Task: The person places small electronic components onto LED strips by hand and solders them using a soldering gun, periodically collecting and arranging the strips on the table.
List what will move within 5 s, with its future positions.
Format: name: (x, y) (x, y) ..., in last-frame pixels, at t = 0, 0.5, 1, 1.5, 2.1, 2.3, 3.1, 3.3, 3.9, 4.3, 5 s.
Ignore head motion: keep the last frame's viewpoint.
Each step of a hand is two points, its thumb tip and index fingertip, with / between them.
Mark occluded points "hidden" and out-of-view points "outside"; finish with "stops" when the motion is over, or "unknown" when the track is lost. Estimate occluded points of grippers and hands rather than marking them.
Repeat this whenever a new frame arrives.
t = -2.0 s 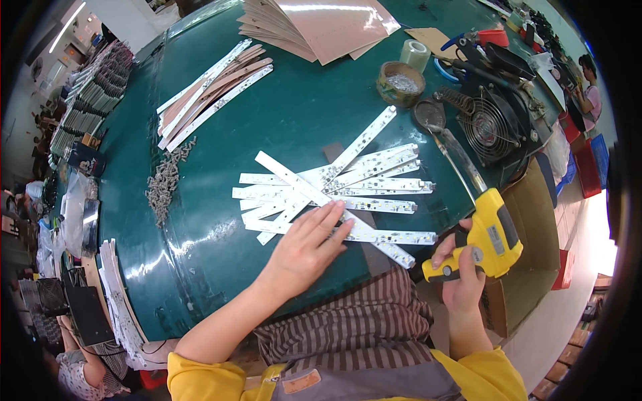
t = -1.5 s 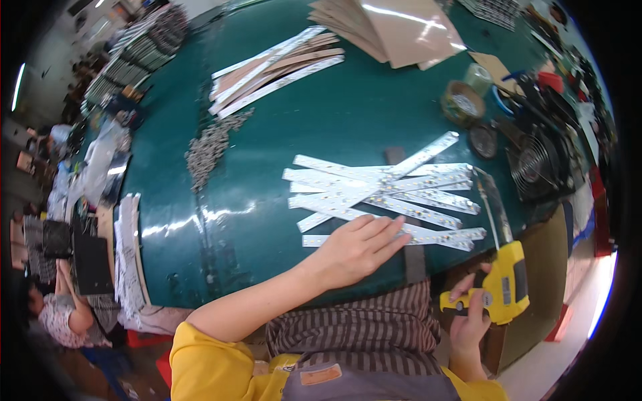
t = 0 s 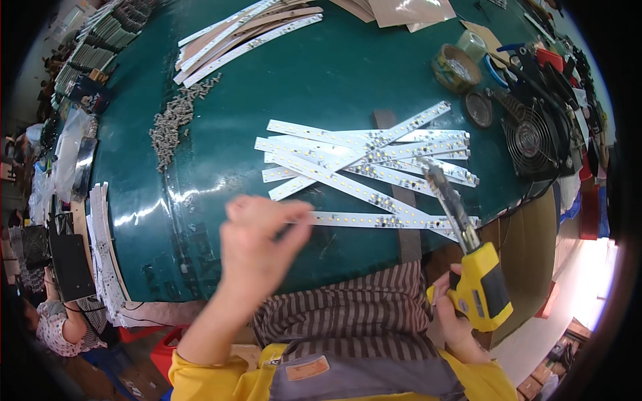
yellow soldering gun: (480, 281) (476, 286) (472, 298) (461, 300) (464, 295) (470, 297) (503, 239) (497, 245) (497, 242) (509, 256) (480, 280)
white LED strip: (376, 221) (376, 221) (376, 221) (376, 221) (376, 221) (376, 221) (376, 223) (379, 223) (377, 224) (378, 235) (366, 243)
small gray electronic component: (311, 214) (377, 229) (377, 230) (375, 231) (375, 233) (377, 231) (374, 237) (374, 237) (374, 237) (374, 237) hidden
small gray electronic component: hidden hidden hidden hidden hidden hidden hidden (194, 128) (370, 206) (365, 201) (363, 196)
left hand: (303, 219)/(302, 212) (366, 240)/(364, 230) (365, 240)/(371, 232) (363, 240)/(367, 237) (364, 240)/(367, 236) (364, 240)/(367, 235) (189, 132)/(182, 136) (190, 128)/(184, 129) (361, 215)/(362, 210) (357, 209)/(357, 200) (357, 203)/(353, 197)
right hand: (437, 298)/(454, 263) (435, 306)/(444, 272) (437, 310)/(438, 297) (433, 315)/(438, 304) (436, 318)/(440, 306) (444, 316)/(446, 292) (463, 246)/(480, 222) (456, 248)/(481, 227) (457, 241)/(479, 227) (457, 260)/(476, 237) (431, 282)/(451, 264)

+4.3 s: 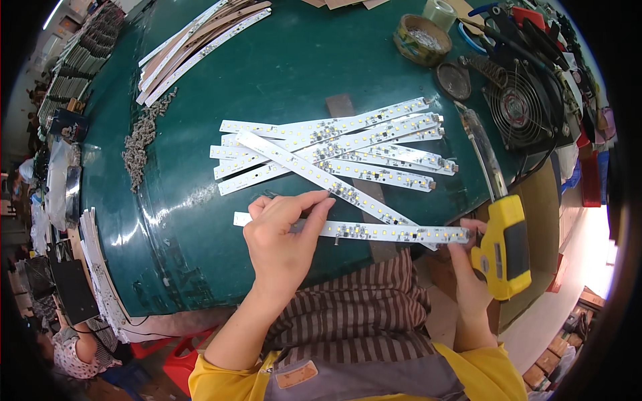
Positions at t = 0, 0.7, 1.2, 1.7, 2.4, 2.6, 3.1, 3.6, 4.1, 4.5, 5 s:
yellow soldering gun: (505, 241) (475, 269) (478, 269) (479, 269) (468, 272) (455, 269) (453, 266) (464, 267) (456, 264) (476, 246) (478, 241)
white LED strip: (347, 231) (335, 241) stops
left hand: (324, 205)/(322, 196) (323, 198)/(318, 192) (324, 199)/(319, 191) (324, 199)/(321, 195) (323, 203)/(325, 195) (324, 205)/(323, 197) (326, 204)/(323, 200) (327, 204)/(325, 201) (328, 203)/(326, 200) (330, 205)/(328, 201) (300, 201)/(293, 195)
right hand: (446, 249)/(465, 223) (420, 275)/(440, 254) (435, 268)/(445, 251) (438, 268)/(445, 249) (433, 296)/(441, 274) (421, 292)/(425, 271) (419, 287)/(424, 267) (430, 292)/(430, 269) (424, 288)/(427, 268) (438, 252)/(463, 230) (441, 244)/(457, 223)

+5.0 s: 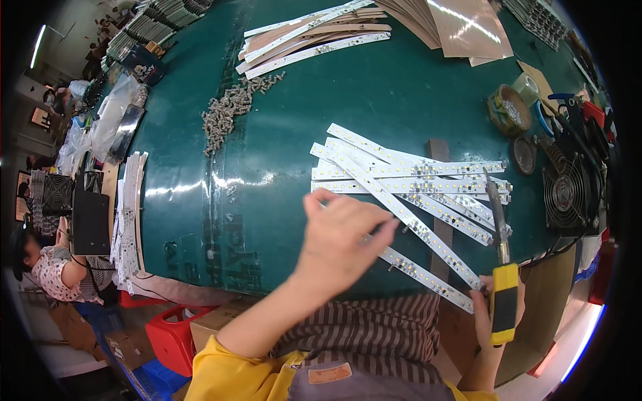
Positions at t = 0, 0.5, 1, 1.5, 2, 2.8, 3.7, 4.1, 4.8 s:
yellow soldering gun: (504, 299) (505, 307) (508, 262) (478, 251) (488, 280) (485, 288) (481, 299) (485, 296) (526, 289)
white LED strip: (408, 218) (396, 250) (398, 256) stops
white LED strip: (413, 197) (413, 197) (413, 197) (413, 197) (409, 211) stops
small gray electronic component: hidden hidden (255, 120) (383, 195) (399, 212) (397, 212) (398, 215) stops
left hand: (382, 221)/(379, 213) (251, 109)/(246, 106) (251, 123)/(245, 122) (375, 198)/(376, 187) (390, 220)/(392, 211) (390, 220)/(395, 213) (390, 222)/(391, 217) (390, 223)/(391, 217) (392, 227)/(394, 216)
right hand: (473, 294)/(493, 279) (463, 307)/(482, 290) (476, 268)/(509, 248) (473, 256)/(495, 236) (471, 282)/(495, 259) (468, 289)/(494, 267) (449, 320)/(463, 293) (453, 320)/(466, 292) (474, 313)/(504, 283)

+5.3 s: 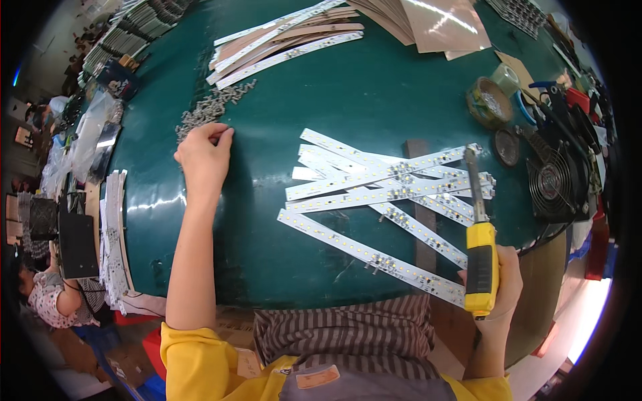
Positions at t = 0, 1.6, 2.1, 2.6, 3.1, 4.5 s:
yellow soldering gun: (480, 263) (477, 186) (495, 268) (486, 269) (482, 272) (486, 286)
white LED strip: (391, 213) (382, 243) stops
white LED strip: (395, 194) (393, 187) (394, 211) stops
small gray electronic component: (231, 128) (376, 198) (383, 215) (383, 219) (382, 217) (386, 221)
left hand: (229, 129)/(222, 128) (373, 209)/(376, 200) (380, 223)/(382, 213) (383, 229)/(384, 217) (379, 224)/(379, 211) (381, 228)/(381, 224)
right hand: (465, 271)/(488, 251) (474, 209)/(492, 177) (480, 269)/(498, 248) (467, 276)/(490, 254) (461, 279)/(485, 256) (462, 309)/(468, 282)

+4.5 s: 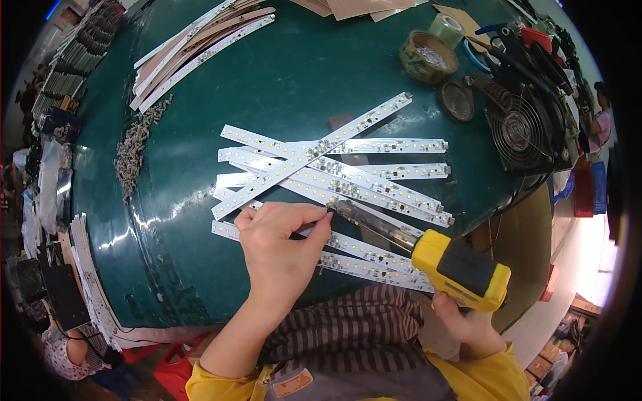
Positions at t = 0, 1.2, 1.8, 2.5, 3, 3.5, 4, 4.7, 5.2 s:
yellow soldering gun: (455, 267) (480, 239) (455, 236) (460, 259) (485, 221) (535, 202) (523, 219) (501, 245) (486, 260)
white LED strip: (336, 204) (338, 202) (336, 197) (322, 229) (333, 237) stops
small gray electronic component: hidden hidden hidden (147, 166) (154, 179) (168, 189) (194, 185) (331, 194) (328, 198)
left hand: (323, 222)/(320, 217) (323, 221)/(321, 216) (190, 171)/(187, 166) (144, 169)/(140, 169) (152, 189)/(151, 180) (166, 199)/(161, 194) (197, 198)/(193, 187) (324, 207)/(321, 196) (322, 209)/(323, 200)
right hand: (431, 296)/(433, 266) (440, 258)/(461, 232) (438, 250)/(455, 224) (431, 268)/(449, 246) (446, 243)/(470, 217) (504, 223)/(517, 204) (553, 122)/(531, 78) (469, 278)/(473, 241) (453, 290)/(453, 255)

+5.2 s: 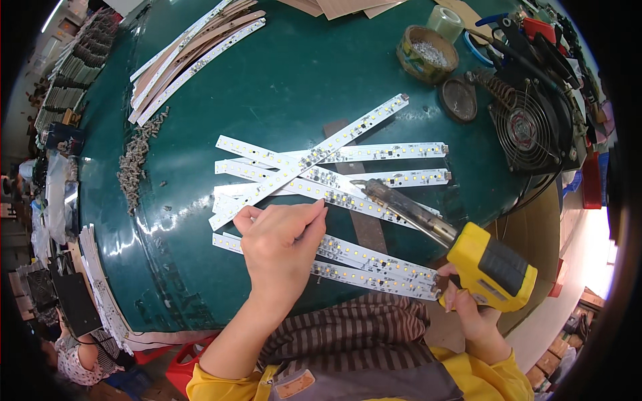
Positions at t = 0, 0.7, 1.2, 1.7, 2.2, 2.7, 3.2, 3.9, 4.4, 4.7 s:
yellow soldering gun: (488, 265) (469, 219) (471, 221) (470, 219) (484, 240) (470, 250) (462, 262) (475, 230) (455, 227) (465, 235)
white LED strip: (331, 195) (346, 196) (351, 191) (343, 191) (333, 193) (333, 193) (333, 193) (345, 193) (337, 189) (333, 194)
small gray electronic component: (325, 204) (342, 198) (340, 197) (334, 199) (336, 199) (331, 202) (330, 201) (337, 203) (329, 205) (329, 205)
left hand: (319, 215)/(320, 206) (339, 217)/(336, 202) (335, 220)/(334, 202) (337, 212)/(332, 205) (329, 211)/(328, 204) (327, 213)/(323, 209) (326, 211)/(321, 208) (332, 212)/(327, 205) (179, 191)/(169, 182) (166, 182)/(161, 179)
right hand: (452, 295)/(454, 259) (453, 236)/(473, 211) (447, 243)/(466, 215) (453, 238)/(465, 212) (458, 268)/(460, 244) (443, 277)/(445, 255) (436, 284)/(441, 261) (437, 255)/(465, 224) (436, 246)/(457, 214) (439, 251)/(457, 221)

